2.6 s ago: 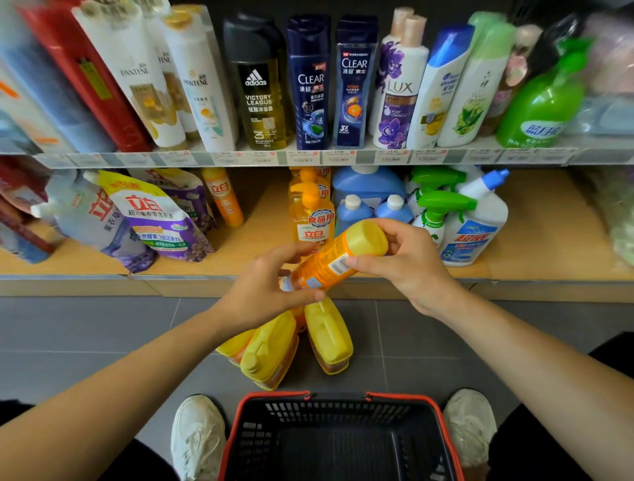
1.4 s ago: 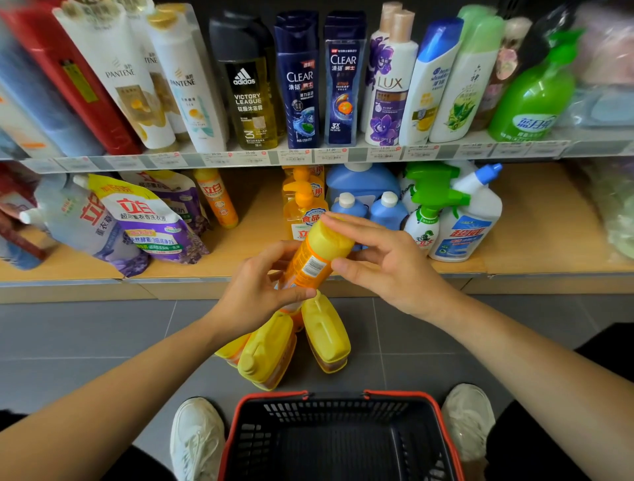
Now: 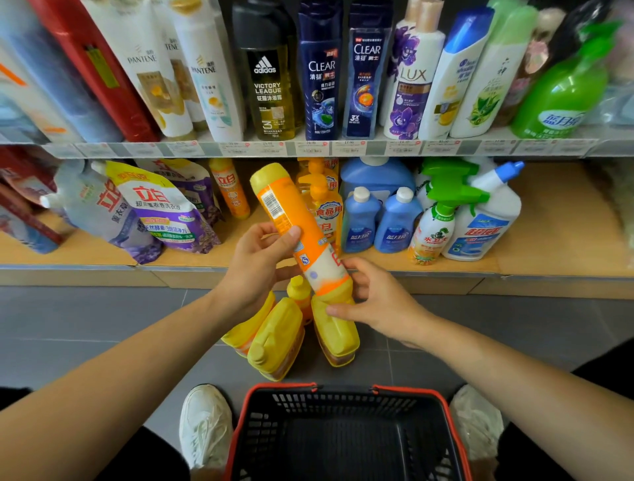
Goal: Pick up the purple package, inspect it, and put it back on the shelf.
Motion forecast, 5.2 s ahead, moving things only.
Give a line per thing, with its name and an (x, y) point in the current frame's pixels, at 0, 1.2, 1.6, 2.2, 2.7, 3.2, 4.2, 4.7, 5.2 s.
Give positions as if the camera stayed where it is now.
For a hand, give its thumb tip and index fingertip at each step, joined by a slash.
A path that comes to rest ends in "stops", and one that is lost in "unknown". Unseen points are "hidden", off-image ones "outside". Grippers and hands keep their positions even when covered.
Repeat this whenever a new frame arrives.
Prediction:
slim orange dish soap bottle: (302, 233) (364, 317) stops
slim orange dish soap bottle: (229, 186) (229, 186) (229, 186) (228, 178) (247, 179) (261, 200) (384, 208) (396, 211) (402, 217)
left hand: (297, 229)/(292, 226) (275, 351)/(288, 312) (281, 332)/(286, 308) (248, 197)/(226, 186) (263, 199)/(247, 189) (268, 228)/(259, 203) (357, 248)/(345, 202) (366, 244)/(361, 211) (387, 243)/(370, 209)
right hand: (326, 313)/(331, 269) (364, 314)/(357, 303) (364, 315)/(361, 294) (316, 215)/(328, 196) (314, 216)/(329, 199) (317, 224)/(330, 190) (389, 180)/(396, 192) (399, 173)/(395, 167) (410, 167)/(413, 184)

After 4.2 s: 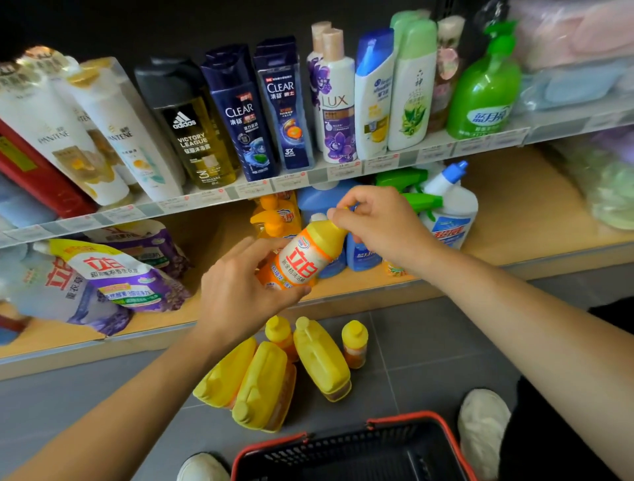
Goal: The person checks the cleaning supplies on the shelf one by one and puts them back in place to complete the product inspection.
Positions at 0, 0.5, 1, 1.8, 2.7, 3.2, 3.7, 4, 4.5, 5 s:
slim orange dish soap bottle: (300, 260) (303, 267) (314, 271) (312, 252) (291, 264) (280, 318) (295, 313) (280, 270) (205, 300) (152, 304)
left hand: (309, 288)/(290, 240) (315, 284)/(307, 247) (335, 280)/(316, 243) (329, 277)/(296, 234) (250, 245)/(248, 263) (290, 265)/(277, 272) (279, 285)/(286, 257) (276, 335)/(280, 309) (185, 284)/(182, 271) (177, 277)/(157, 257)
right hand: (329, 210)/(340, 220) (331, 205)/(327, 199) (344, 196)/(353, 210) (347, 188)/(341, 196) (317, 269)/(324, 229) (282, 316)/(273, 266) (289, 286)/(283, 238) (307, 226)/(311, 204) (287, 330)/(281, 307) (314, 363)/(321, 333)

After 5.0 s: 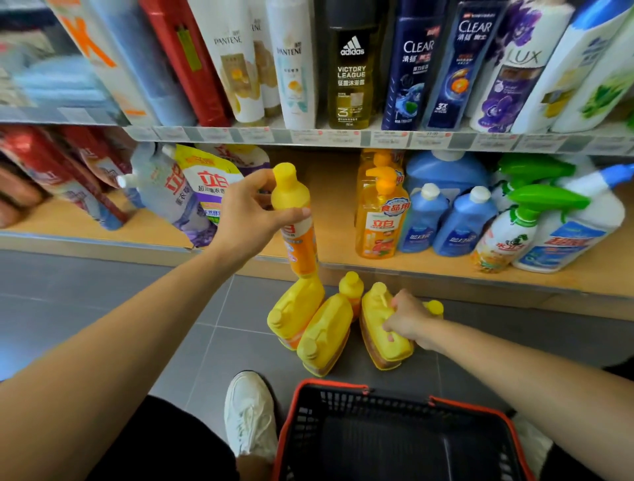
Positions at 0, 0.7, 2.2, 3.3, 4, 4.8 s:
slim orange dish soap bottle: (295, 223) (257, 204) (259, 203) (267, 181) (273, 157) (273, 157)
slim orange dish soap bottle: (351, 293) (351, 293) (351, 293) (351, 293) (359, 293) (387, 266)
yellow detergent jug: (384, 327) (363, 216) (316, 210) (315, 181) (323, 161) (323, 161)
yellow detergent jug: (295, 311) (295, 311) (295, 311) (295, 311) (292, 311) (313, 212)
left hand: (308, 206)/(291, 183) (283, 191)/(264, 177) (282, 233)/(266, 225) (297, 233)/(281, 207) (299, 297)/(294, 284) (315, 187)/(319, 168)
right hand: (385, 329)/(395, 304) (351, 191)/(352, 166) (328, 267)/(318, 224) (321, 228)/(318, 189) (359, 290)/(357, 276) (395, 245)/(390, 233)

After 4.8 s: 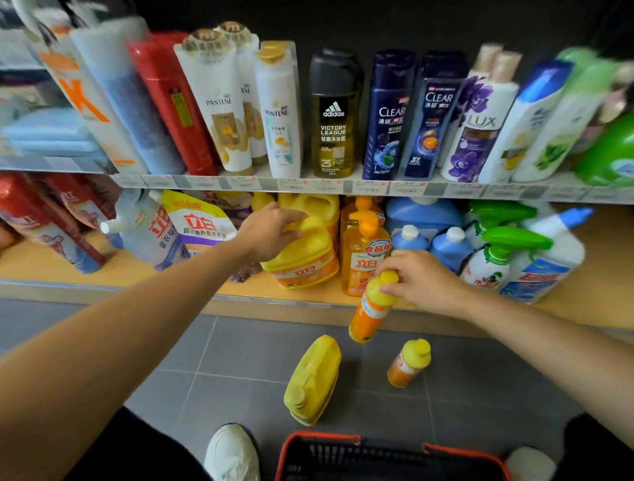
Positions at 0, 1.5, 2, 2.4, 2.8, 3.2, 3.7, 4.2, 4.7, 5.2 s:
slim orange dish soap bottle: (408, 363) (408, 363) (408, 363) (408, 363) (408, 363) (408, 363) (408, 365) (411, 367) (394, 336) (397, 336)
slim orange dish soap bottle: (372, 306) (261, 251) (259, 244) (261, 240) (262, 228) (264, 221) stops
yellow detergent jug: (299, 254) (307, 249) (303, 250) (303, 243) (304, 236) (308, 207) stops
yellow detergent jug: (313, 380) (313, 380) (313, 380) (313, 380) (313, 380) (313, 380) (315, 380) (306, 335) (309, 263) (314, 264)
left hand: (300, 231)/(304, 211) (275, 268)/(263, 250) (270, 260)/(256, 247) (273, 262)/(255, 260) (271, 251)/(261, 253) (302, 287)/(298, 289) (325, 380)/(310, 350) (314, 310)/(306, 307) (314, 237)/(311, 226) (311, 272)/(319, 224)
right hand: (379, 287)/(375, 275) (343, 251)/(334, 234) (333, 260)/(320, 230) (336, 248)/(326, 226) (336, 244)/(327, 222) (339, 273)/(330, 246) (423, 368)/(415, 349) (415, 351)/(414, 339) (405, 320)/(428, 314) (400, 307)/(417, 308)

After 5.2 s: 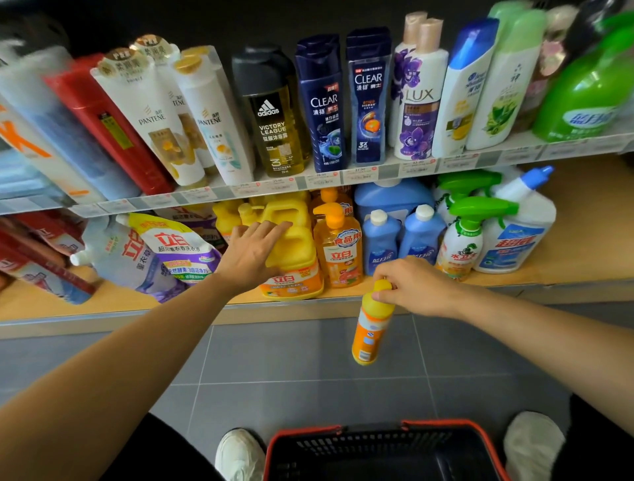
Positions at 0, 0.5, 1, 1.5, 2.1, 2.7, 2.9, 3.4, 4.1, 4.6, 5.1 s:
slim orange dish soap bottle: (372, 323) (343, 303) (284, 280) (257, 287) (219, 268) (229, 259) (227, 261) (224, 255) stops
yellow detergent jug: (289, 263) (279, 254) stops
pale purple spouted refill pouch: (126, 256) (126, 256) (126, 256) (126, 256) (126, 256) (126, 256) (126, 256) (122, 262) (69, 316) (112, 360) (290, 349)
left hand: (285, 272)/(285, 223) (308, 272)/(305, 235) (288, 310)/(283, 271) (273, 308)/(258, 273) (239, 289)/(223, 265) (252, 275)/(235, 264) (243, 285)/(233, 278) (117, 265)/(91, 273) (25, 283)/(33, 293) (62, 313)/(74, 323) (207, 299)/(220, 267)
right hand: (370, 295)/(386, 294) (352, 256)/(360, 259) (305, 234)/(297, 227) (280, 230)/(275, 227) (270, 256)/(257, 219) (282, 277)/(270, 238) (274, 273)/(267, 239) (172, 240)/(180, 233) (179, 246)/(183, 239) (108, 315)/(120, 297) (256, 291)/(281, 306)

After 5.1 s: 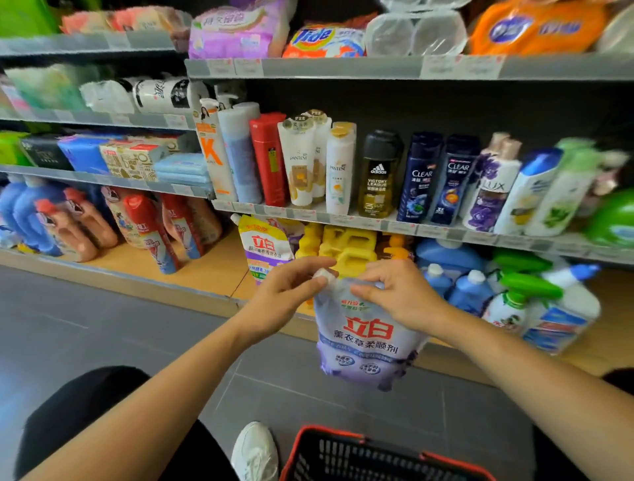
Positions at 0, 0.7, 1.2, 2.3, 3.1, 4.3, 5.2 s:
pale purple spouted refill pouch: (367, 332) (431, 330) (433, 325) (446, 337) (437, 342) (433, 345) (434, 348)
left hand: (321, 280)/(333, 262) (411, 264)/(400, 275) (403, 255)/(422, 249) (393, 244)/(407, 259) (393, 270)/(407, 256) (397, 287)/(407, 262) (402, 296)/(398, 292)
right hand: (352, 285)/(367, 300) (418, 287)/(430, 302) (434, 277)/(459, 297) (435, 286)/(461, 309) (428, 288)/(449, 309) (423, 294)/(430, 304) (424, 300)/(430, 308)

